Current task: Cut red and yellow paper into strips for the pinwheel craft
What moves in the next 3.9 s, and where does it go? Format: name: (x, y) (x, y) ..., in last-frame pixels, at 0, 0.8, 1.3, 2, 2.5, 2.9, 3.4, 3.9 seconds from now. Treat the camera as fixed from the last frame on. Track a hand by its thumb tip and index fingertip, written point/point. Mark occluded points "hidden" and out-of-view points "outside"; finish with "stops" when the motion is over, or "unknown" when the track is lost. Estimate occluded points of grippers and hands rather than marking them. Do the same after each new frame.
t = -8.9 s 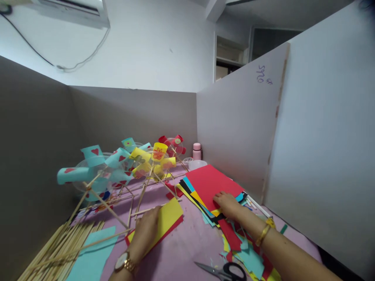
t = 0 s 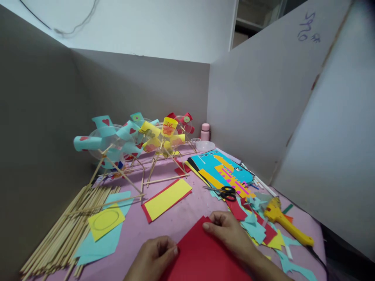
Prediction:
large red paper sheet: (202, 256) (205, 259) (203, 260) (204, 262) (202, 262) (202, 264) (204, 264) (202, 259)
left hand: (180, 244)/(177, 259) (196, 226)/(199, 235) (195, 225)/(196, 234) (194, 232)/(195, 239) (198, 232)/(198, 240) (200, 235)/(196, 242) (202, 235)/(198, 241) (181, 254)/(175, 267)
right hand: (202, 224)/(213, 232) (205, 222)/(212, 240) (208, 228)/(210, 246) (205, 231)/(207, 245) (207, 233)/(206, 248) (207, 233)/(206, 249) (207, 231)/(207, 247) (214, 221)/(215, 234)

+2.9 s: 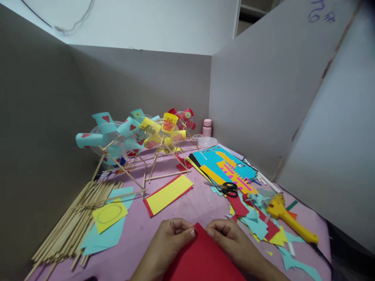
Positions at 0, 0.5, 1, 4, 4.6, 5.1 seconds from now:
large red paper sheet: (201, 258) (202, 258) (201, 254) (191, 234) (193, 236) (193, 239)
left hand: (199, 230)/(195, 237) (201, 231)/(197, 236) (180, 249)/(173, 261) unknown
right hand: (205, 229)/(205, 244) (205, 226)/(206, 242) (213, 217)/(214, 229) (217, 208)/(219, 216) stops

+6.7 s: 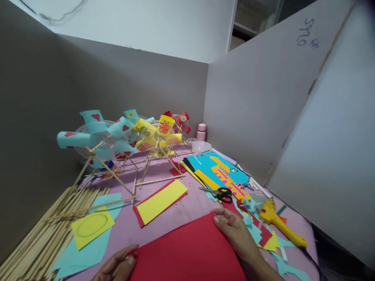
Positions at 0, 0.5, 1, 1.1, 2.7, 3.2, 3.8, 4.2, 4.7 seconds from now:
large red paper sheet: (187, 254) (190, 252) (188, 260) (189, 264) (186, 266) (188, 260) (185, 273) (190, 279) outside
right hand: (214, 216)/(213, 216) (217, 215)/(217, 222) (214, 219)/(217, 225) (215, 219)/(218, 224) (211, 218)/(217, 227) (212, 218)/(209, 213) (213, 221)/(212, 220) (212, 223)/(213, 222) (210, 228)/(210, 224)

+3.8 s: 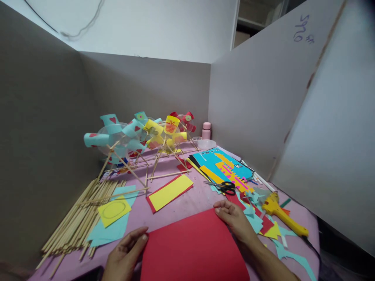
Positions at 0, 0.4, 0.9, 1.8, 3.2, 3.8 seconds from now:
large red paper sheet: (190, 248) (194, 253) (195, 260) outside outside outside
left hand: (152, 231)/(147, 227) (152, 235)/(153, 233) (150, 242)/(154, 242) (152, 258)/(161, 260) outside/(189, 248) outside/(186, 256)
right hand: (214, 208)/(215, 208) (214, 209)/(216, 210) (212, 213)/(213, 212) (222, 229)/(216, 229) outside/(188, 249) outside/(208, 239)

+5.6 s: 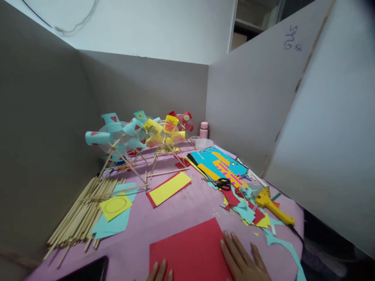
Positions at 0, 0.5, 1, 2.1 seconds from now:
large red paper sheet: (190, 254) (191, 250) (199, 244) (188, 191)
right hand: (225, 268)/(215, 246) (223, 245)/(211, 238) (215, 234)/(214, 216) (206, 185)/(204, 182)

